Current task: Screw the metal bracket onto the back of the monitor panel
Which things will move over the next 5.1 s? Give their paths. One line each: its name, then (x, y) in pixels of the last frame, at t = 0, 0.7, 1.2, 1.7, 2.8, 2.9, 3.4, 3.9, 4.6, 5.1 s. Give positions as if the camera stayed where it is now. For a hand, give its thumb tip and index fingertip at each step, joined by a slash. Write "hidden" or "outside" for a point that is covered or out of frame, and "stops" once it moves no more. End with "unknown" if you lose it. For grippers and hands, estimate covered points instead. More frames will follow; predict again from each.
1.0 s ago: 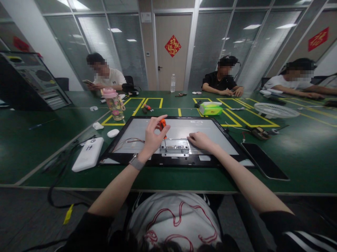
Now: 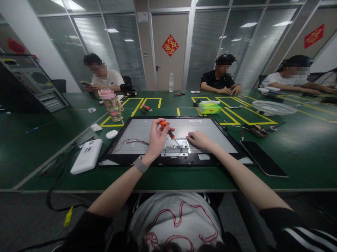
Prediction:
orange and black screwdriver: (171, 134) (176, 137) (163, 126) (159, 124) (158, 124) (158, 124) (157, 124) (158, 124) (161, 126) (163, 128)
left hand: (168, 126)/(166, 122) (176, 132)/(175, 126) (156, 119)/(155, 117) (149, 117)/(148, 117) (149, 118)/(147, 117) (149, 118)/(147, 117) (148, 118)/(147, 117) (149, 118)/(148, 118) (153, 120)/(152, 118) (156, 120)/(155, 118)
right hand: (187, 137)/(191, 141) (187, 137)/(191, 141) (185, 132)/(188, 137) (180, 150)/(175, 151) (184, 143)/(181, 143) (183, 143)/(181, 143) (181, 149)/(181, 149) (184, 150)/(182, 153) stops

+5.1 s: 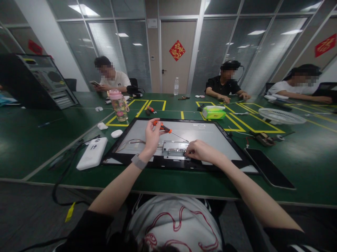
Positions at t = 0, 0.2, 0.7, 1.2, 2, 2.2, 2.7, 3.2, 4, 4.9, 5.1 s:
orange and black screwdriver: (167, 130) (169, 131) (170, 132) (173, 136) (175, 138) (176, 138) (180, 136) (186, 134) (181, 135) stops
left hand: (161, 122)/(159, 120) (163, 123)/(161, 121) (167, 124)/(165, 121) (171, 129)/(171, 124) (174, 132)/(176, 126) (175, 132)/(177, 125) (177, 130)/(183, 121) (190, 126)/(192, 124) (183, 127)/(185, 123) (180, 126)/(186, 122) (184, 128)/(188, 124)
right hand: (189, 154)/(185, 157) (189, 154)/(185, 157) (189, 155)/(187, 155) (188, 155)/(192, 152) (186, 155)/(192, 152) (186, 155)/(192, 152) (185, 155)/(192, 152) (186, 155)/(193, 152) (185, 156)/(182, 139) (185, 156)/(181, 142) (185, 157)/(181, 143)

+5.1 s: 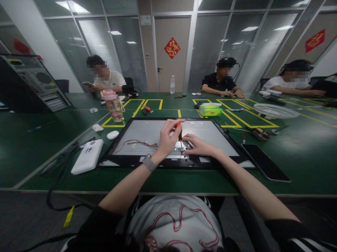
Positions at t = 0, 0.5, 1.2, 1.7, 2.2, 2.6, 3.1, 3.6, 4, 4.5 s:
left hand: (181, 126)/(185, 123) (176, 125)/(182, 120) (177, 125)/(183, 120) (181, 127)/(184, 122) (182, 127)/(182, 123) (181, 127)/(182, 123) (177, 126)/(182, 121) (177, 125)/(182, 119) (174, 123)/(180, 121) (178, 124)/(181, 120)

